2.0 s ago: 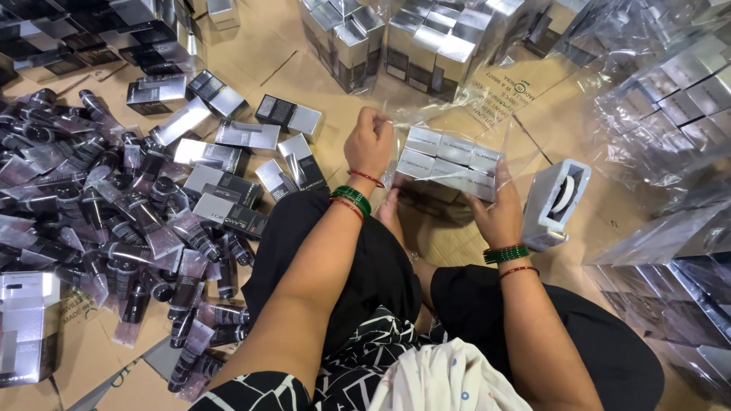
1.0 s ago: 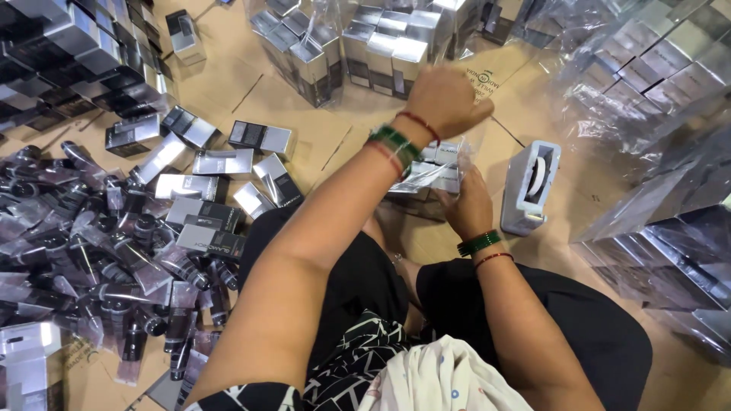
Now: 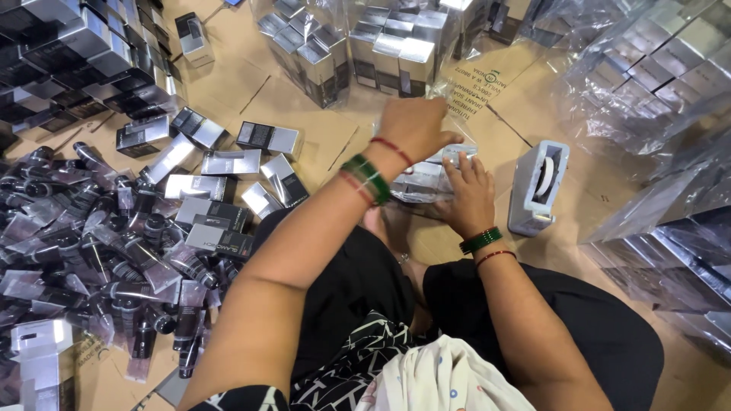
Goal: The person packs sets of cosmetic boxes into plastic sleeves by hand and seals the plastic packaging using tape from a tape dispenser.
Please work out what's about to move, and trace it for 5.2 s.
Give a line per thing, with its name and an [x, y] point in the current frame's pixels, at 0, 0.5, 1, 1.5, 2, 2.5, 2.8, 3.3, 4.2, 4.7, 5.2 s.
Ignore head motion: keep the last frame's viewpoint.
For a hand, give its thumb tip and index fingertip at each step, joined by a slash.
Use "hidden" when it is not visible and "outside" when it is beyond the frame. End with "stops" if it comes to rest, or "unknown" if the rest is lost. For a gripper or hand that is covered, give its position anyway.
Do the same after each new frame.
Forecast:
set of cosmetic boxes in clear plastic sleeve: [425, 174] [429, 170] [420, 165] [420, 165] [423, 165] [425, 166] [423, 165] [420, 164] [423, 167] [423, 164] [422, 159]
left hand: [457, 143]/[436, 115] [444, 82]/[452, 62] [377, 71]/[376, 56] [383, 200]/[377, 153] [387, 194]/[372, 141] [402, 194]/[401, 148] [400, 195]/[402, 145] [391, 195]/[383, 136] [398, 196]/[417, 157] [405, 190]/[416, 162] [408, 190]/[412, 156]
right hand: [438, 201]/[446, 157] [436, 202]/[440, 158] [431, 201]/[437, 162] [429, 199]/[433, 167] [426, 197]/[433, 166] [425, 202]/[429, 170] [417, 208]/[423, 170] [413, 205]/[423, 170] [407, 215]/[415, 177] [419, 181]/[419, 172] [411, 175]/[411, 168]

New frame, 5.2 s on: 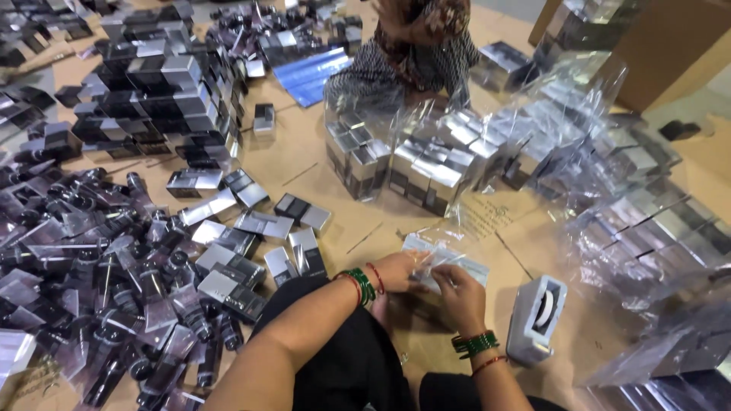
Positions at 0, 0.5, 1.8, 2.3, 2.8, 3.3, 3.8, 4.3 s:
set of cosmetic boxes in clear plastic sleeve: [444, 265] [447, 262] [446, 273] [448, 278] stops
left hand: [426, 290]/[434, 261] [428, 283]/[434, 256] [425, 289]/[440, 270] [426, 296]/[441, 272] [425, 302]/[436, 277] [420, 303]/[437, 284] [419, 306]/[441, 273] [435, 295]/[447, 273]
right hand: [435, 276]/[436, 270] [436, 272]/[437, 267] [450, 287]/[450, 278] [495, 255]/[500, 243] [459, 225]/[464, 211] [468, 237]/[464, 232] [451, 248]/[473, 221] [481, 289]/[474, 260]

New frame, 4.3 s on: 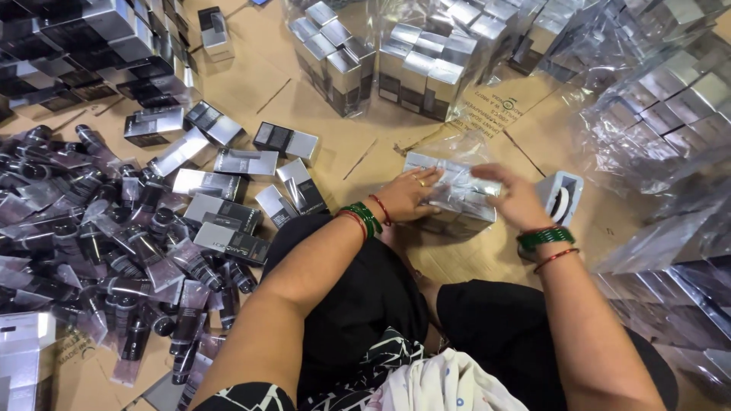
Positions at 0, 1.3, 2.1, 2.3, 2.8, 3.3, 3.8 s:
left hand: [437, 211]/[449, 185] [435, 183]/[435, 129] [435, 177]/[441, 151] [436, 177]/[437, 160] [432, 171]/[443, 170] [429, 216]/[445, 187] [433, 203]/[447, 195]
right hand: [488, 199]/[479, 168] [459, 193]/[465, 181] [461, 194]/[483, 153] [461, 193]/[470, 172] [461, 186]/[460, 183] [465, 191]/[457, 192] [460, 202]/[457, 196]

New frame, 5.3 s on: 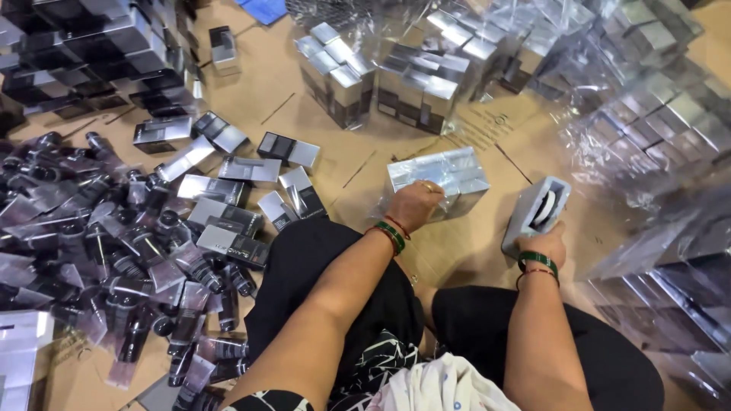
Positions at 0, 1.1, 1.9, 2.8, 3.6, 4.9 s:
grey tape dispenser: [537, 217] [506, 191] stops
right hand: [520, 243]/[558, 227] [509, 197]/[522, 197] [516, 233]/[517, 241] [463, 208]/[465, 212] [446, 200]/[447, 207] [436, 216]/[442, 226]

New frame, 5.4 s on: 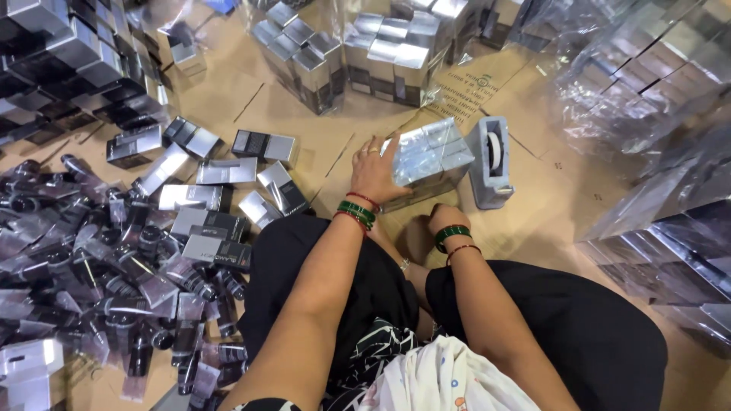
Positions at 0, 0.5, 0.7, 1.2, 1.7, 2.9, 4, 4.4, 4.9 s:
set of cosmetic boxes in clear plastic sleeve: [425, 160] [399, 180] [408, 156] [426, 168] [425, 180] [424, 194] [413, 179] stops
left hand: [411, 191]/[397, 131] [434, 205]/[451, 193] [424, 186]/[440, 154] [444, 209]/[463, 196] [385, 154]/[389, 133] [417, 174]/[375, 134] [387, 149]/[407, 131] [398, 156]/[413, 137] [411, 163]/[410, 139]
right hand: [432, 215]/[436, 214] [425, 229]/[450, 161] [428, 217]/[460, 170] [437, 208]/[476, 157] [437, 211]/[460, 175] [421, 234]/[452, 191] [416, 220]/[432, 175] stops

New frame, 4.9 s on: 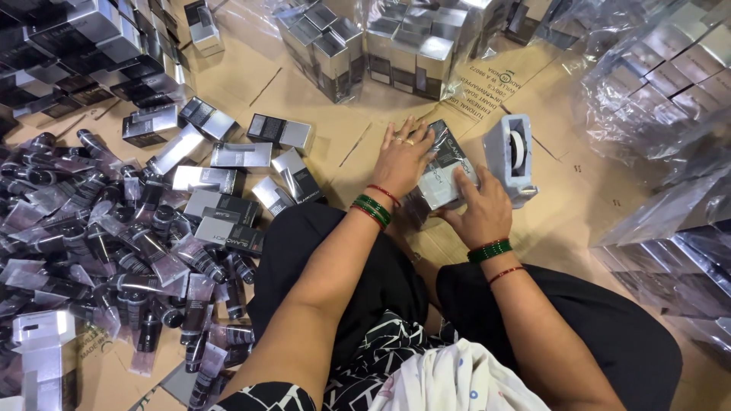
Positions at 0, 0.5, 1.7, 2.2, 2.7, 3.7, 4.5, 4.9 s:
left hand: [433, 156]/[433, 131] [454, 207]/[432, 139] [455, 217]/[431, 136] [453, 218]/[430, 138] [454, 219]/[427, 135] [455, 221]/[425, 129] [427, 144]/[403, 125] [396, 125]/[401, 149]
right hand: [437, 215]/[458, 172] [456, 203]/[467, 167] [535, 191]/[541, 201] [529, 197]/[537, 204] [494, 168]/[494, 168] [437, 154]/[449, 162] [494, 190]/[483, 214] [492, 175]/[468, 176]

